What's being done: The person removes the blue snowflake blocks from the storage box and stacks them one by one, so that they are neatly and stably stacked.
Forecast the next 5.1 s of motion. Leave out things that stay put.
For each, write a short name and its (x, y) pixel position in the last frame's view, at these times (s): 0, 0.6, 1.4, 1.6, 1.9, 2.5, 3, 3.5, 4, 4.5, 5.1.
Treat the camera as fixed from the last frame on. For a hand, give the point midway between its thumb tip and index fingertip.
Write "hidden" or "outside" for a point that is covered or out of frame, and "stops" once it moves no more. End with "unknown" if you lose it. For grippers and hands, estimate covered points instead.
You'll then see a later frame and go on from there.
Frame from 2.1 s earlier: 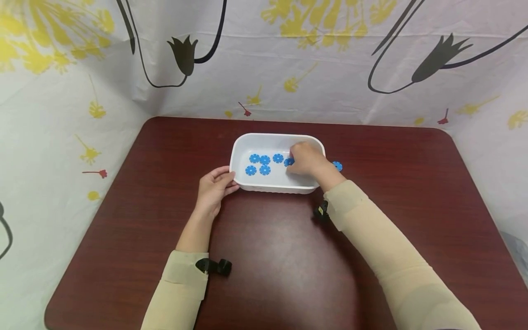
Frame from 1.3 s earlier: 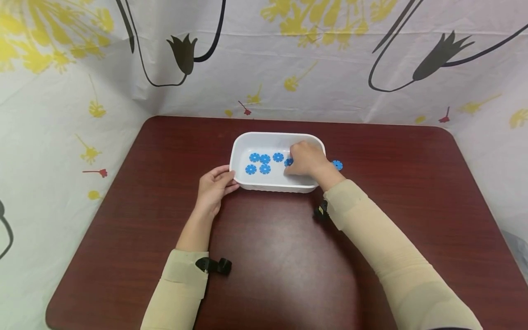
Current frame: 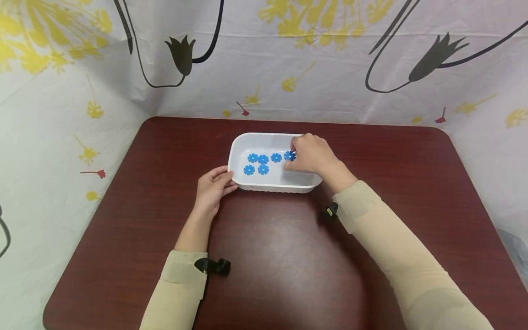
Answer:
blue snowflake block: (290, 156) (300, 152) (323, 151) (329, 152) (335, 155) (337, 162) (335, 164) stops
right hand: (296, 159) (306, 154) (330, 154) (335, 154) (341, 157) (343, 164) (341, 166) (341, 166) (341, 161) (333, 141) (303, 148)

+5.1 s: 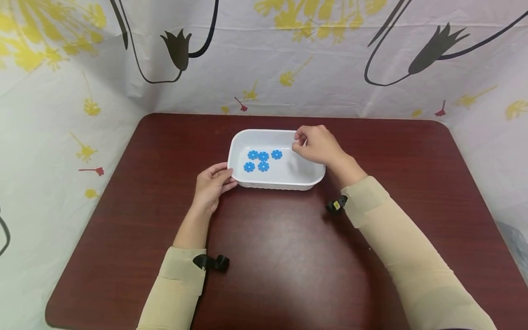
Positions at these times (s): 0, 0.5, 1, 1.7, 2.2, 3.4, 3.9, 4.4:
right hand: (302, 143) (285, 147) (282, 153) (281, 160) (280, 161) (283, 164) (284, 166) (288, 164)

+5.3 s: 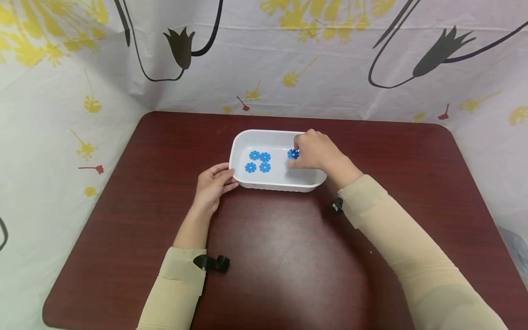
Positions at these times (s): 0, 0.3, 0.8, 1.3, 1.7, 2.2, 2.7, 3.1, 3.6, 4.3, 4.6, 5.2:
blue snowflake block: (294, 154) (296, 153) (306, 148) (322, 147) (333, 147) (339, 151) (338, 159) (336, 161) stops
right hand: (299, 157) (302, 156) (312, 152) (328, 150) (341, 149) (344, 156) (344, 162) (343, 164) (342, 163) (313, 135) (294, 141) (277, 147)

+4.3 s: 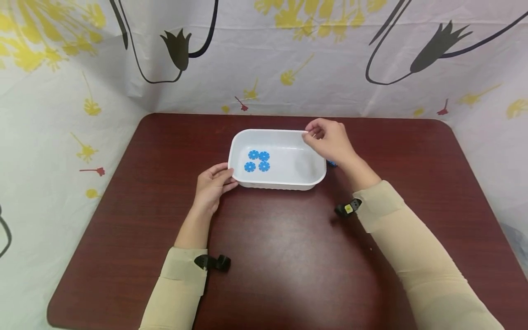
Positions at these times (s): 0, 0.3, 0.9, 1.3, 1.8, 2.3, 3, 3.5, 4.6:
right hand: (310, 134) (292, 140) (275, 146) (269, 150) (268, 155) (269, 156) (271, 158) (275, 158) (276, 161)

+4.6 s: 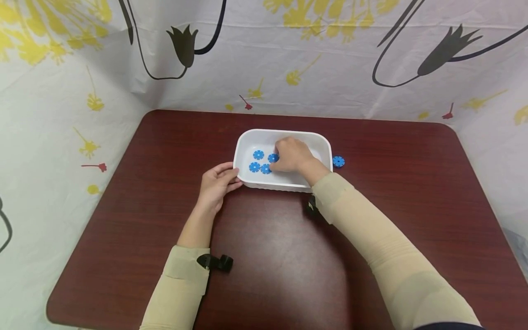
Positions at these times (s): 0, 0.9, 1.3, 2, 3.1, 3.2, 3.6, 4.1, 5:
blue snowflake block: (273, 159) (274, 157) (275, 157) (276, 158) (291, 149) (293, 148) (302, 146) (314, 144) (336, 141)
right hand: (279, 161) (280, 160) (281, 161) (281, 162) (297, 152) (300, 151) (309, 149) (320, 147) (341, 143)

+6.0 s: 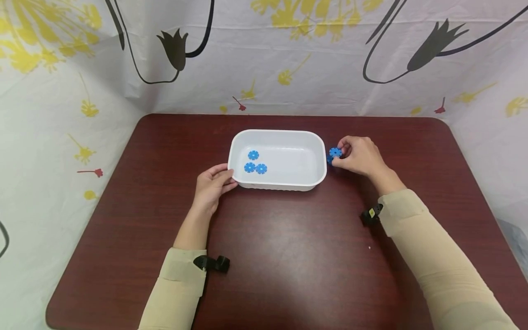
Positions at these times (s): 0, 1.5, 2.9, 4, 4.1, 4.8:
right hand: (342, 154) (340, 159) (292, 138) (268, 166) (268, 168) (268, 172)

